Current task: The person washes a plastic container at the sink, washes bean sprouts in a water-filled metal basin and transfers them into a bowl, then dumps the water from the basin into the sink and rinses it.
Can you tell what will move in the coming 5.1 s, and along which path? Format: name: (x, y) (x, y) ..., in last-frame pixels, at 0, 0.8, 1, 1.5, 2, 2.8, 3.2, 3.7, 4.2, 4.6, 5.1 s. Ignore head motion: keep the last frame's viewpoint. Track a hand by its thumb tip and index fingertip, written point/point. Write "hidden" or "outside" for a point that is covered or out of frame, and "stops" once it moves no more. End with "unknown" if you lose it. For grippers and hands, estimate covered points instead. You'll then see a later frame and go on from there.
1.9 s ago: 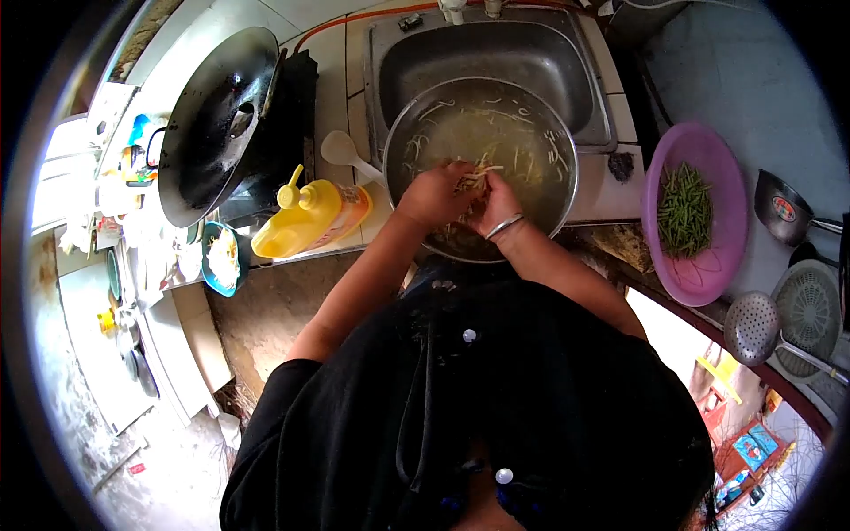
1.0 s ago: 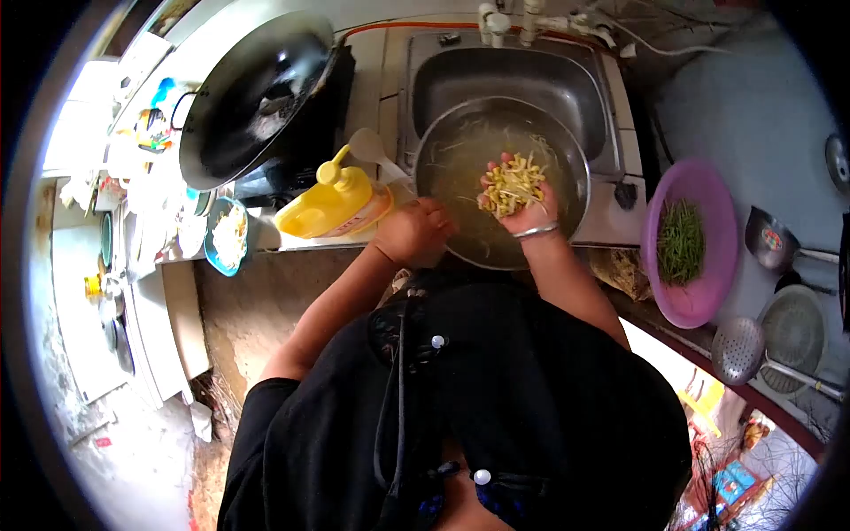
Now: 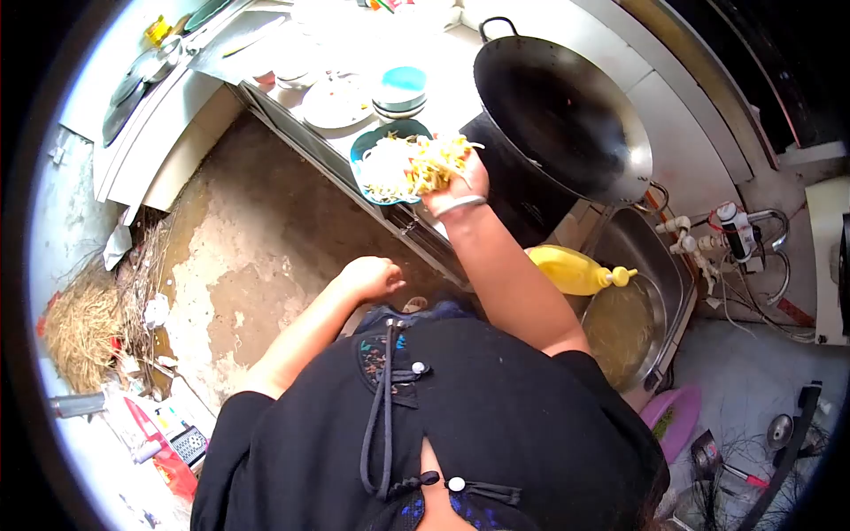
handful of bean sprouts: hidden hidden hidden hidden hidden (592, 346) (619, 346) (626, 351) (653, 349) (637, 266) (398, 149)
left hand: (402, 287)/(392, 282) (425, 287)/(421, 280) (481, 306)/(472, 303) (606, 356)/(610, 354) (604, 329)/(604, 316) (594, 353)/(600, 341) (622, 359)/(633, 353) (628, 333)/(636, 329) (581, 349)/(575, 341) (518, 326)/(506, 317) (423, 286)/(411, 281)
right hand: (457, 138)/(439, 133) (476, 196)/(458, 192) (574, 303)/(559, 288) (638, 360)/(634, 356) (620, 354)/(621, 352) (602, 338)/(593, 332) (624, 333)/(620, 324) (637, 338)/(632, 340) (666, 332)/(659, 334) (659, 238)/(638, 245) (392, 136)/(395, 136)

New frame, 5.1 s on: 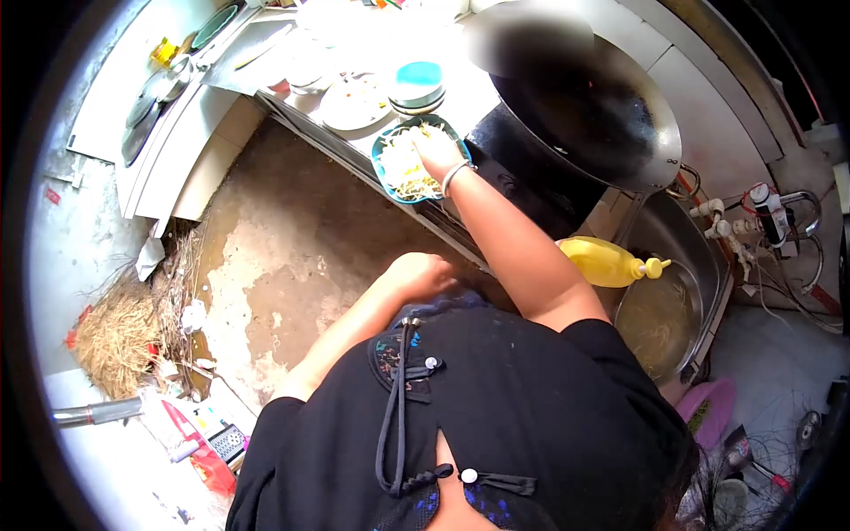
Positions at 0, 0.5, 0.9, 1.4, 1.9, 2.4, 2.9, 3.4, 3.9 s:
handful of bean sprouts: hidden hidden hidden hidden hidden (635, 343) (665, 341) (667, 343) (689, 343)
left hand: (452, 283)/(440, 279) (554, 298)/(571, 288) (617, 344)/(618, 341) (649, 310)/(652, 312) (630, 338)/(629, 328) (636, 353)/(643, 333) (664, 355)/(680, 348) (653, 321)/(666, 317) (616, 328)/(626, 322)
right hand: (409, 134)/(414, 133) (593, 262)/(586, 251) (686, 341)/(682, 333) (671, 331)/(677, 318) (639, 349)/(636, 346) (646, 330)/(634, 324) (672, 330)/(666, 317) (685, 339)/(678, 322) (704, 325)/(698, 320)

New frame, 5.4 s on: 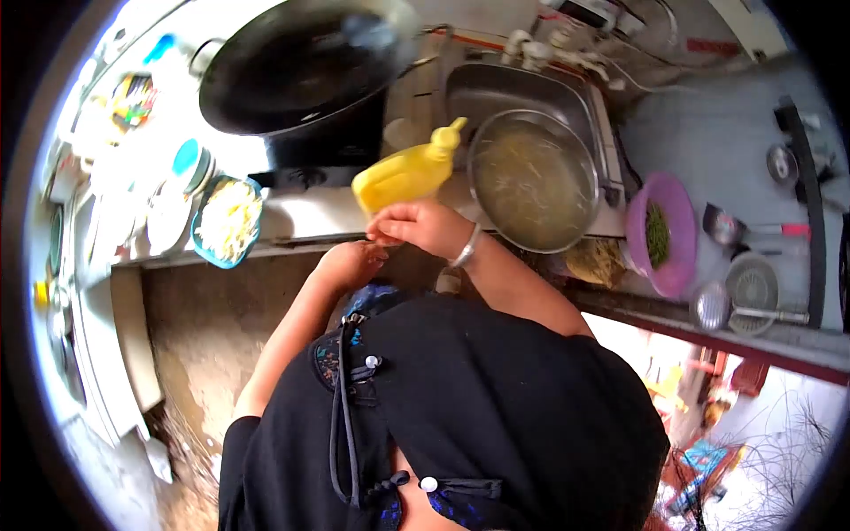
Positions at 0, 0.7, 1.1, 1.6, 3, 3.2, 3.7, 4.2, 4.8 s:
left hand: (378, 264)/(380, 260) (498, 230)/(500, 224) (499, 230)/(499, 223) (498, 227)/(497, 221) (518, 178)/(511, 166) (521, 194)/(515, 188) (519, 223)/(511, 220) (511, 217)/(506, 211) (539, 202)/(551, 192)
right hand: (382, 225)/(370, 229) (546, 189)/(555, 176) (529, 159)/(537, 140) (497, 172)/(495, 161) (545, 169)/(544, 163) (539, 190)/(536, 189) (539, 231)/(537, 231) (513, 212)/(504, 219) (549, 174)/(534, 172)

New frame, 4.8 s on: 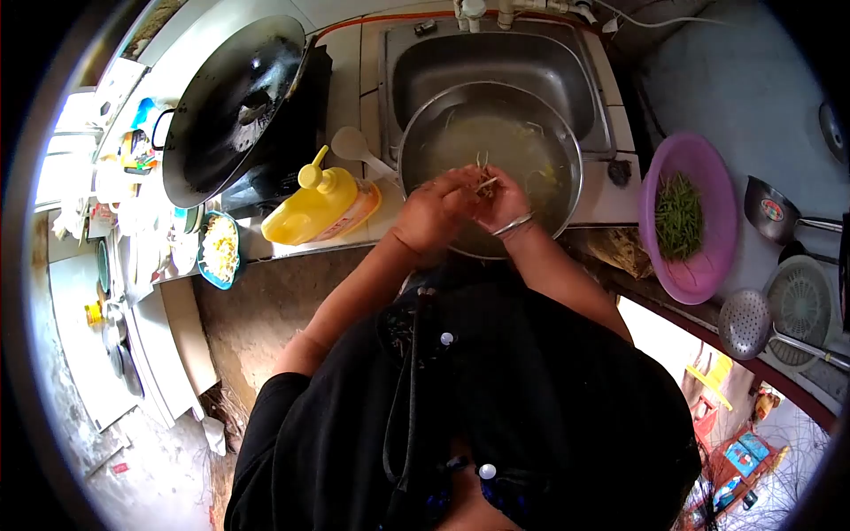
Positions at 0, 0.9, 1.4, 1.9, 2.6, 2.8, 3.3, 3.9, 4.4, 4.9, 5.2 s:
handful of bean sprouts: (483, 182) (255, 180) hidden hidden hidden hidden hidden hidden hidden hidden hidden
left hand: (465, 209)/(476, 194) (370, 263)/(370, 261) (262, 308)/(269, 302) (329, 280)/(335, 271) (444, 196)/(443, 192) (452, 182)/(448, 169) (459, 193)/(454, 183) (478, 234)/(477, 221) (469, 197)/(472, 178) (485, 212)/(502, 192) (438, 203)/(452, 175)
right hand: (493, 164)/(469, 167) (249, 147)/(248, 186) (185, 240)/(189, 248) (244, 292)/(244, 296) (510, 160)/(511, 140) (485, 151)/(481, 126) (526, 173)/(522, 168) (495, 233)/(493, 230) (489, 178)/(477, 178) (498, 167)/(479, 170) (490, 167)/(474, 173)

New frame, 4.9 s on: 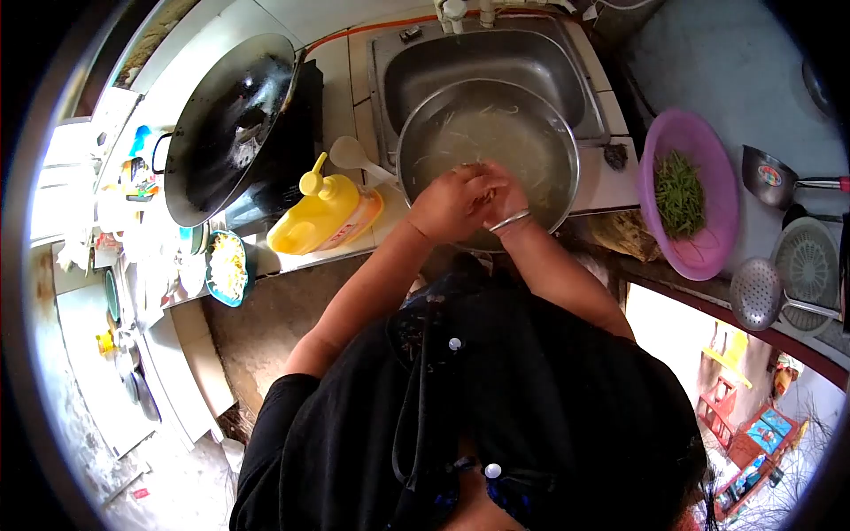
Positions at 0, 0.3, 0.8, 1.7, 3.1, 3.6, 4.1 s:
handful of bean sprouts: (483, 190) (473, 188) (408, 201) hidden hidden hidden hidden
left hand: (486, 204)/(500, 182) (439, 199)/(450, 170) (377, 277)/(387, 254) (282, 333)/(284, 325) (429, 245)/(436, 220) (438, 239)/(439, 219) (448, 232)/(443, 222)
right hand: (495, 161)/(477, 165) (487, 161)/(471, 168) (412, 165)/(406, 187) (193, 275)/(194, 278) (501, 132)/(518, 113) (446, 182)/(445, 166) (456, 224)/(456, 228)

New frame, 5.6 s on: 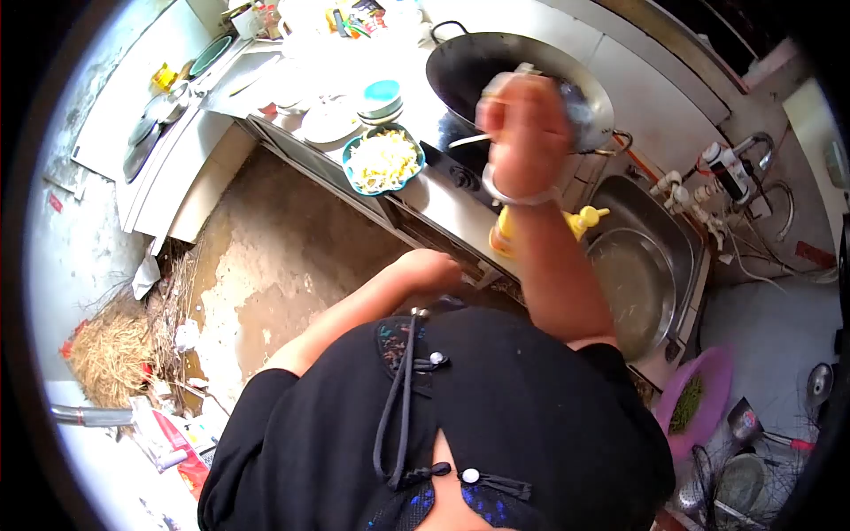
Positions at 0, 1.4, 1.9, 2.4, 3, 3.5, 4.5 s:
left hand: (449, 284)/(444, 282) (550, 303)/(557, 299) (601, 304)/(613, 290) (601, 334)/(596, 321) (596, 311)/(594, 308) (635, 317)/(643, 313) (591, 316)/(597, 313)
right hand: (512, 90)/(501, 100) (637, 308)/(646, 297) (613, 336)/(611, 335) (596, 342)/(592, 339) (646, 317)/(644, 313) (641, 300)/(635, 301) (590, 310)/(581, 307)

